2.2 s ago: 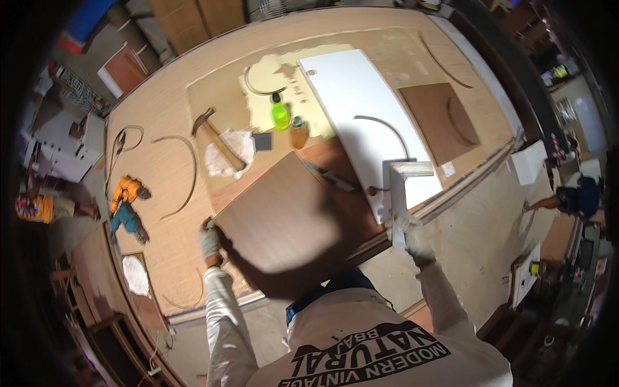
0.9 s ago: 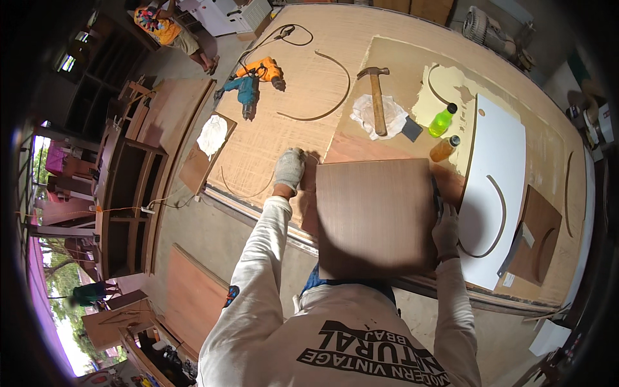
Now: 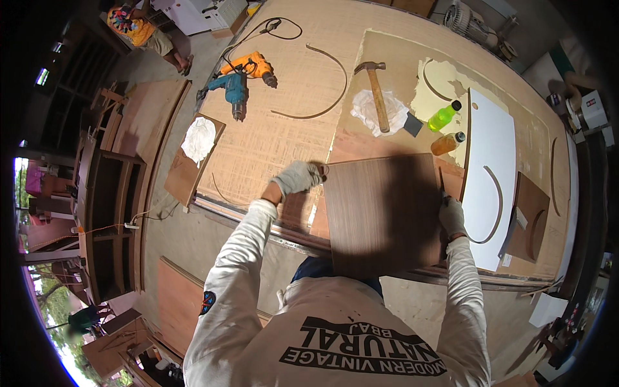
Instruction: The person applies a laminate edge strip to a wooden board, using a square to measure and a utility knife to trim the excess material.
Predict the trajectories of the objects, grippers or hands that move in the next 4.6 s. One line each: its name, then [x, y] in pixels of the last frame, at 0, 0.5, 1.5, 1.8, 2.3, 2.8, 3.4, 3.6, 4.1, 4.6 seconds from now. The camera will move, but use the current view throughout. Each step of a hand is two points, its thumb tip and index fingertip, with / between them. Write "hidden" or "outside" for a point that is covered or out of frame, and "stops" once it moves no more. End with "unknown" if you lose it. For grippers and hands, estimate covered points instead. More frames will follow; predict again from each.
brown laminated wooden board: [382, 213] [383, 215] [385, 216] [378, 219] [359, 229] [337, 187] [344, 191] [360, 205] [347, 200] [349, 199]
utility knife: [444, 193] [444, 175] [419, 153] [420, 156] [446, 186] [402, 266] [376, 270] [393, 280] [447, 246] [440, 211]
left hand: [324, 178]/[319, 179] [328, 258]/[321, 256] [350, 271]/[350, 258] [335, 278]/[335, 267] [297, 277]/[298, 274] [282, 149]/[290, 140] [324, 131]/[322, 121] [357, 167]/[357, 150] [413, 196]/[413, 182] [402, 204]/[407, 179]
right hand: [447, 205]/[450, 199] [442, 193]/[438, 192] [423, 166]/[425, 160] [419, 172]/[421, 166] [431, 197]/[432, 194] [381, 273]/[382, 272] [348, 275]/[351, 273] [369, 283]/[379, 278] [431, 257]/[440, 240] [433, 221]/[433, 210]

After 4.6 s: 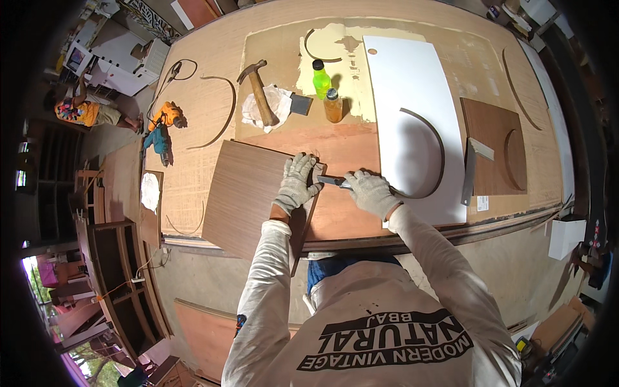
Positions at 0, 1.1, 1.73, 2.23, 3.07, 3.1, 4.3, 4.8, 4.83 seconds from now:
utility knife: [339, 182] [335, 170] [336, 169] [333, 170] stops
left hand: [320, 185]/[314, 159] [318, 178]/[315, 163] stops
right hand: [355, 191]/[352, 179] [348, 176]/[336, 166] [340, 175]/[328, 166] [340, 177]/[328, 169] [332, 177]/[327, 166] stops

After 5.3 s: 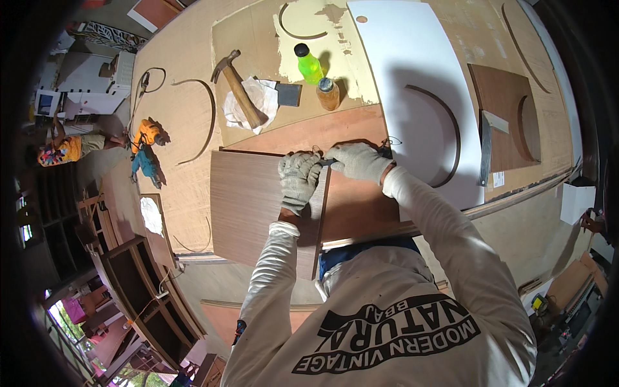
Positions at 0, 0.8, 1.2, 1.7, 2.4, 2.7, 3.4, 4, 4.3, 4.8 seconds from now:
utility knife: [336, 160] [343, 144] [349, 168] [327, 177] [331, 170] stops
left hand: [320, 167]/[316, 153] [321, 161]/[315, 151] [324, 160]/[316, 161] [312, 183]/[312, 160] [314, 173]/[314, 165] stops
right hand: [333, 165]/[331, 158] [346, 151]/[346, 143] [347, 175]/[350, 168] [336, 180]/[325, 159] [342, 173]/[336, 165] [343, 172]/[337, 163] [339, 183]/[336, 170] stops

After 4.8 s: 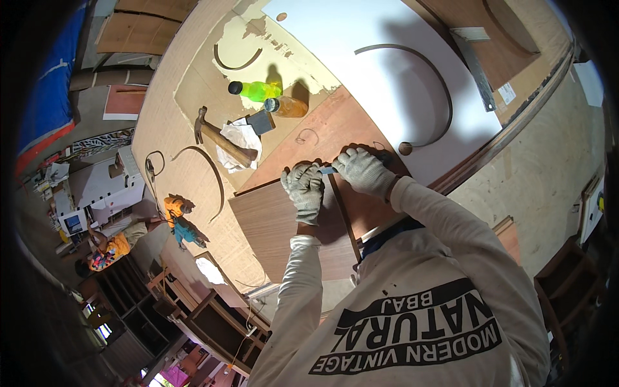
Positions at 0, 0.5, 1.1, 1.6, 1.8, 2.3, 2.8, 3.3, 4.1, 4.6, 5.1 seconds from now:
utility knife: [333, 170] [326, 164] [361, 177] [333, 169] [332, 172] [337, 174] [334, 173] [332, 172] [332, 171] [328, 171] [337, 156]
left hand: [320, 174]/[317, 166] [313, 168]/[310, 158] [317, 159]/[312, 164] [320, 178]/[315, 165] [321, 177]/[315, 165] [322, 175]/[320, 165] [319, 173]/[317, 163] [316, 172]/[315, 164] [318, 171]/[317, 162] [314, 169]/[313, 160] [322, 168]/[317, 164]
right hand: [348, 173]/[342, 165] [340, 167]/[338, 159] [366, 191]/[365, 174] [350, 174]/[345, 165] [349, 177]/[344, 168] [353, 179]/[348, 171] [351, 179]/[347, 170] [347, 177]/[346, 170] [347, 177]/[345, 169] [342, 175]/[341, 168] [353, 168]/[349, 158]

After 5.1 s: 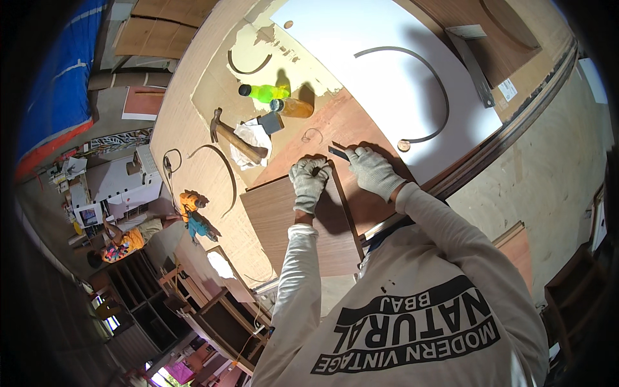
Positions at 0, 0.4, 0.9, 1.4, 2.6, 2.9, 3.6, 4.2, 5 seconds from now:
brown laminated wooden board: [298, 223] [298, 223] [298, 223] [297, 222] [305, 223] [305, 224] [309, 208] [312, 200] [308, 202]
utility knife: [341, 154] [341, 170] [337, 169] [335, 158] [425, 236] [423, 267] [433, 254] [425, 134] [347, 144]
left hand: [327, 166]/[323, 162] [324, 174]/[321, 163] [325, 172]/[323, 162] [329, 170]/[321, 157] [371, 241]/[355, 229] [383, 261]/[360, 257] [367, 235]/[375, 228] [390, 207]/[372, 202] [390, 222]/[364, 212]
right hand: [357, 165]/[353, 156] [357, 174]/[351, 164] [352, 174]/[350, 168] [349, 166]/[348, 158] [435, 233]/[427, 228] [431, 262]/[426, 260] [440, 244]/[436, 245] [435, 148]/[431, 131] [420, 92]/[418, 70]

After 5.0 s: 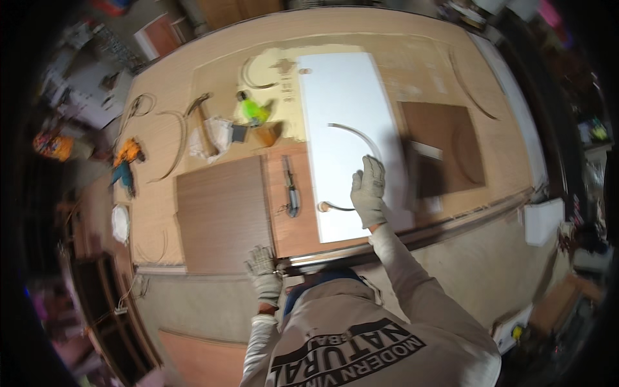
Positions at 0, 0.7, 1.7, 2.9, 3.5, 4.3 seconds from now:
brown laminated wooden board: [224, 215] [224, 215] [224, 215] [238, 216] [233, 209] [232, 233]
metal try square: [414, 164] [411, 165] [226, 243] [197, 170] [185, 172] [175, 230]
left hand: [284, 266]/[266, 247] [280, 257]/[265, 238] [236, 256]/[235, 238] [200, 172]/[203, 169] [195, 176]/[196, 176] [181, 226]/[180, 227]
right hand: [358, 175]/[367, 159] [404, 178]/[410, 177] [272, 245]/[273, 240] [257, 262]/[256, 261] [256, 262]/[254, 261] [271, 253]/[276, 254]

